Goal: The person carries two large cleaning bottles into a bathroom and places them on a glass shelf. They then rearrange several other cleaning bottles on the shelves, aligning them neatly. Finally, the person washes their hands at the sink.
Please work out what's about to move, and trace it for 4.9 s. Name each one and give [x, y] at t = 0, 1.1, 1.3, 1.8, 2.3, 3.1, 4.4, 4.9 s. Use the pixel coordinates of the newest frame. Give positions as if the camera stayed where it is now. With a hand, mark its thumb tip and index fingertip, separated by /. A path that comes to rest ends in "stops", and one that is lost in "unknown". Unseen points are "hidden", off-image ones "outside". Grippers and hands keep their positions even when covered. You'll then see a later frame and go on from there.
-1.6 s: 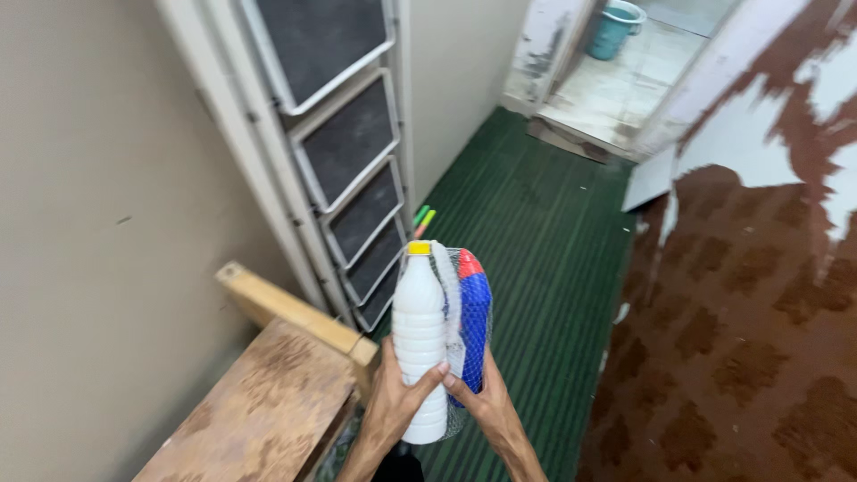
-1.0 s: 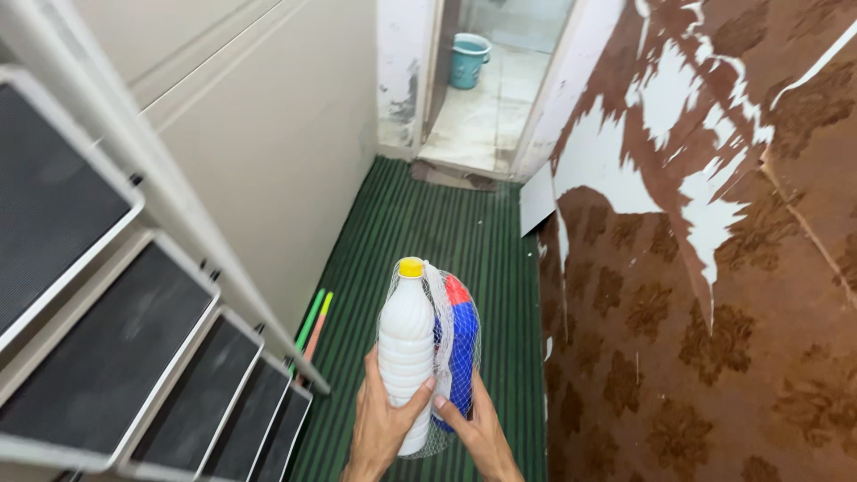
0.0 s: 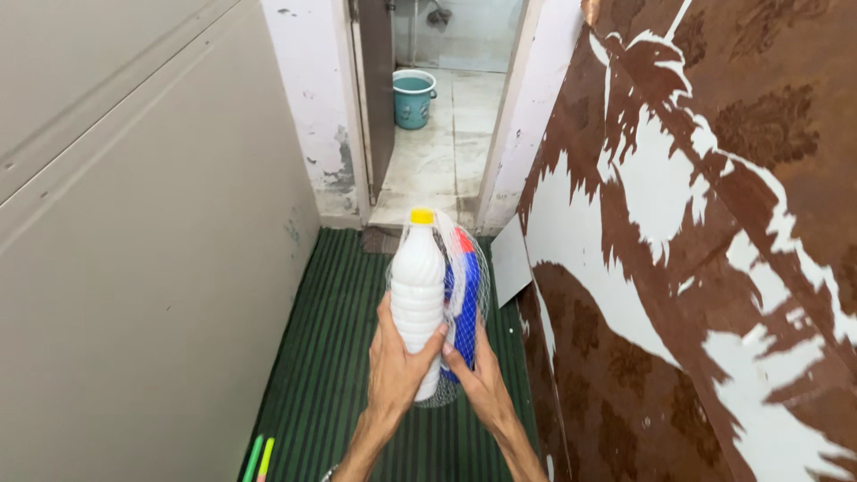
net bag of white and blue cleaning bottles: [437, 303] [465, 130] [473, 120] [480, 100] [481, 72] [486, 47] [488, 27] [508, 13]
left hand: [443, 326]/[395, 287] [467, 142]/[437, 123] [475, 131]/[446, 114] [482, 108]/[457, 90] [482, 79]/[460, 62] [485, 50]/[468, 40] [487, 29]/[476, 21] [509, 13]/[497, 7]
right hand: [446, 344]/[464, 303] [469, 155]/[483, 143] [474, 147]/[490, 131] [480, 130]/[494, 111] [480, 107]/[498, 81] [484, 75]/[499, 59] [485, 46]/[497, 36] [507, 33]/[514, 26]

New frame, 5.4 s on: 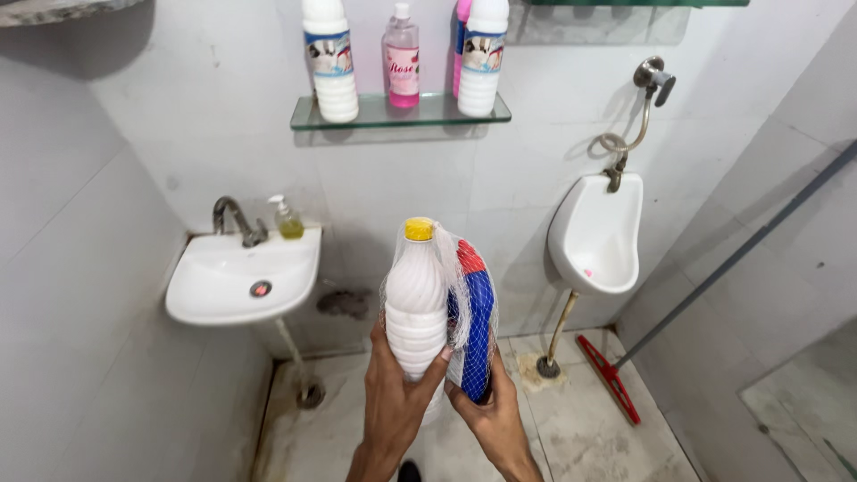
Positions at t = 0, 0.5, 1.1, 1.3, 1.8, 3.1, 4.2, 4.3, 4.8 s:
net bag of white and blue cleaning bottles: [438, 315] [415, 177] [414, 113] [413, 93] [404, 12] outside outside outside outside
left hand: [446, 350]/[392, 305] [417, 191]/[377, 167] [418, 123]/[381, 101] [417, 105]/[375, 80] [407, 25]/outside outside outside outside outside
right hand: [450, 387]/[467, 335] [421, 225]/[444, 189] [421, 158]/[434, 131] [422, 143]/[438, 108] [416, 75]/[442, 28] outside outside outside outside

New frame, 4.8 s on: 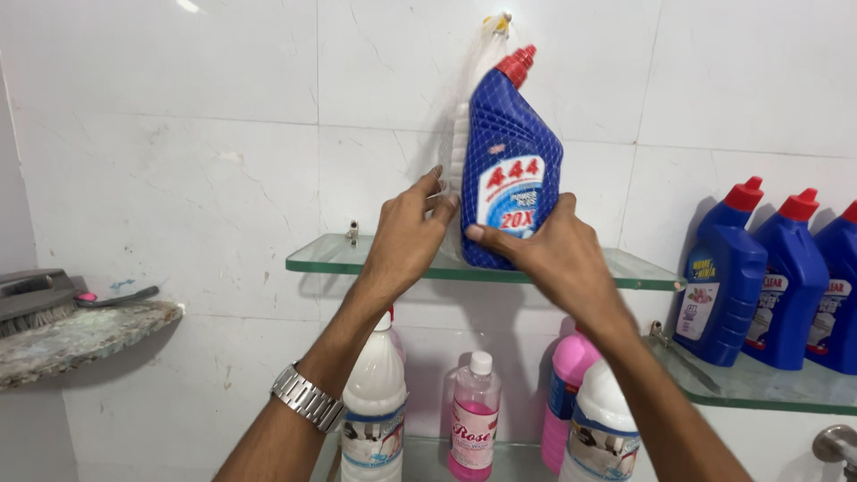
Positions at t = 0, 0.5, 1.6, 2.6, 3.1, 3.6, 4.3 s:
net bag of white and blue cleaning bottles: [503, 158] [471, 153] [484, 144] [496, 153] [496, 146] stops
left hand: [453, 194]/[437, 165] [493, 217]/[393, 167] [480, 245]/[426, 173] [478, 269]/[431, 171] [481, 260]/[436, 170] [487, 266]/[437, 169] [477, 275]/[396, 198]
right hand: [477, 234]/[542, 223] [535, 199]/[540, 200] [489, 252]/[530, 205] [497, 264]/[541, 205] [494, 261]/[543, 188] [502, 260]/[551, 187] [517, 267]/[585, 206]

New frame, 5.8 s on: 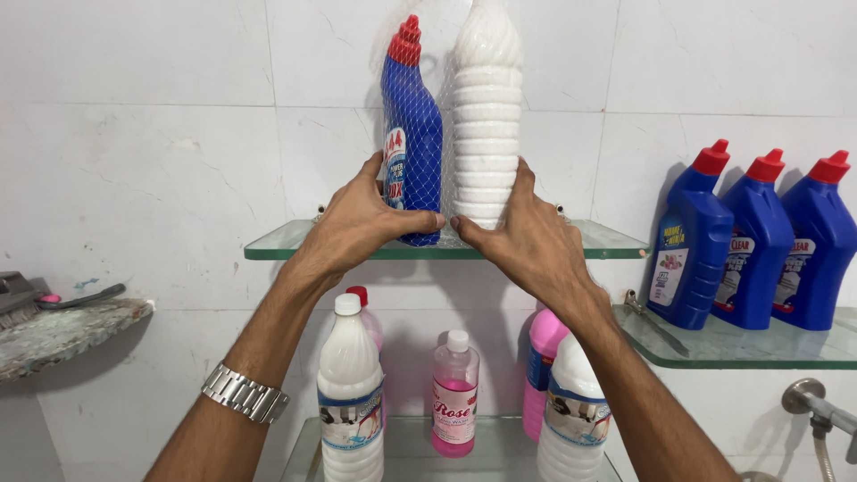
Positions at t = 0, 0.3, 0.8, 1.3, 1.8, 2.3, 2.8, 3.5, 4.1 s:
white bottle with white cap and blue label: [351, 402] [351, 402] [351, 402] [351, 402] [351, 402] [348, 409] [338, 410] [285, 140] [329, 102]
left hand: [435, 226]/[390, 158] [435, 230]/[387, 156] [446, 234]/[389, 154] [455, 234]/[355, 151] [328, 458]/[290, 416] outside/[317, 431] outside/[295, 423] [313, 272]/[252, 192] [345, 188]/[312, 146]
right hand: [463, 226]/[525, 162] [465, 228]/[527, 162] [468, 229]/[525, 155] [470, 235]/[550, 168] outside/[390, 418] outside/[381, 418] [329, 480]/[368, 388] [294, 310]/[348, 190] [323, 213]/[369, 147]

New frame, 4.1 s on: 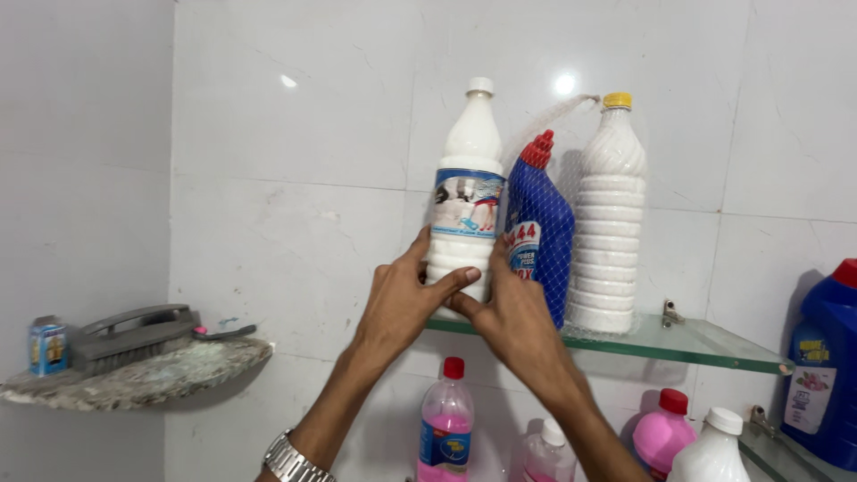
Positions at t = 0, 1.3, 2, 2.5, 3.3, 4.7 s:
net bag of white and blue cleaning bottles: [577, 225] [577, 225] [577, 225] [577, 225] [577, 225] [597, 229]
left hand: [475, 274]/[443, 232] [447, 279]/[449, 260] [453, 279]/[449, 271] [468, 290]/[447, 274] [469, 306]/[459, 251] [587, 327]/[509, 253]
right hand: [450, 293]/[494, 236] [433, 298]/[485, 280] [435, 299]/[477, 291] [446, 300]/[476, 295] [626, 306]/[666, 278] [612, 329]/[686, 265]

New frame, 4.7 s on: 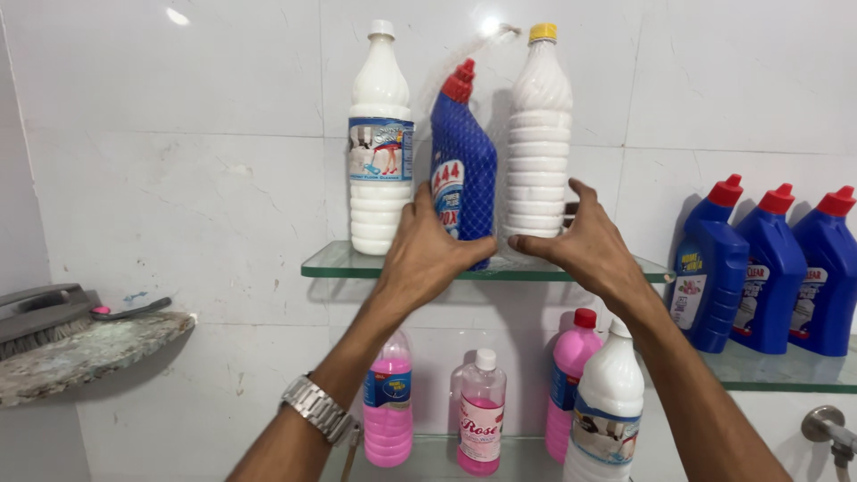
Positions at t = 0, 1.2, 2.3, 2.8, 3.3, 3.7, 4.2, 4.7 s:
net bag of white and blue cleaning bottles: [502, 158] [507, 157] [502, 154] [521, 220] stops
white bottle with white cap and blue label: [607, 415] [607, 415] [607, 415] [607, 415] [607, 415] [611, 423] [626, 399] [681, 221]
left hand: [493, 247]/[423, 186] [499, 261]/[444, 195] [520, 258]/[430, 203] [504, 267]/[416, 199] outside/[567, 435] outside/[586, 443] outside/[583, 420] [727, 380]/[614, 266]
right hand: [516, 247]/[577, 188] [527, 266]/[561, 202] [518, 258]/[540, 227] [569, 285]/[631, 215] outside/[665, 445] outside/[635, 448] outside/[656, 431] [681, 341]/[684, 294]

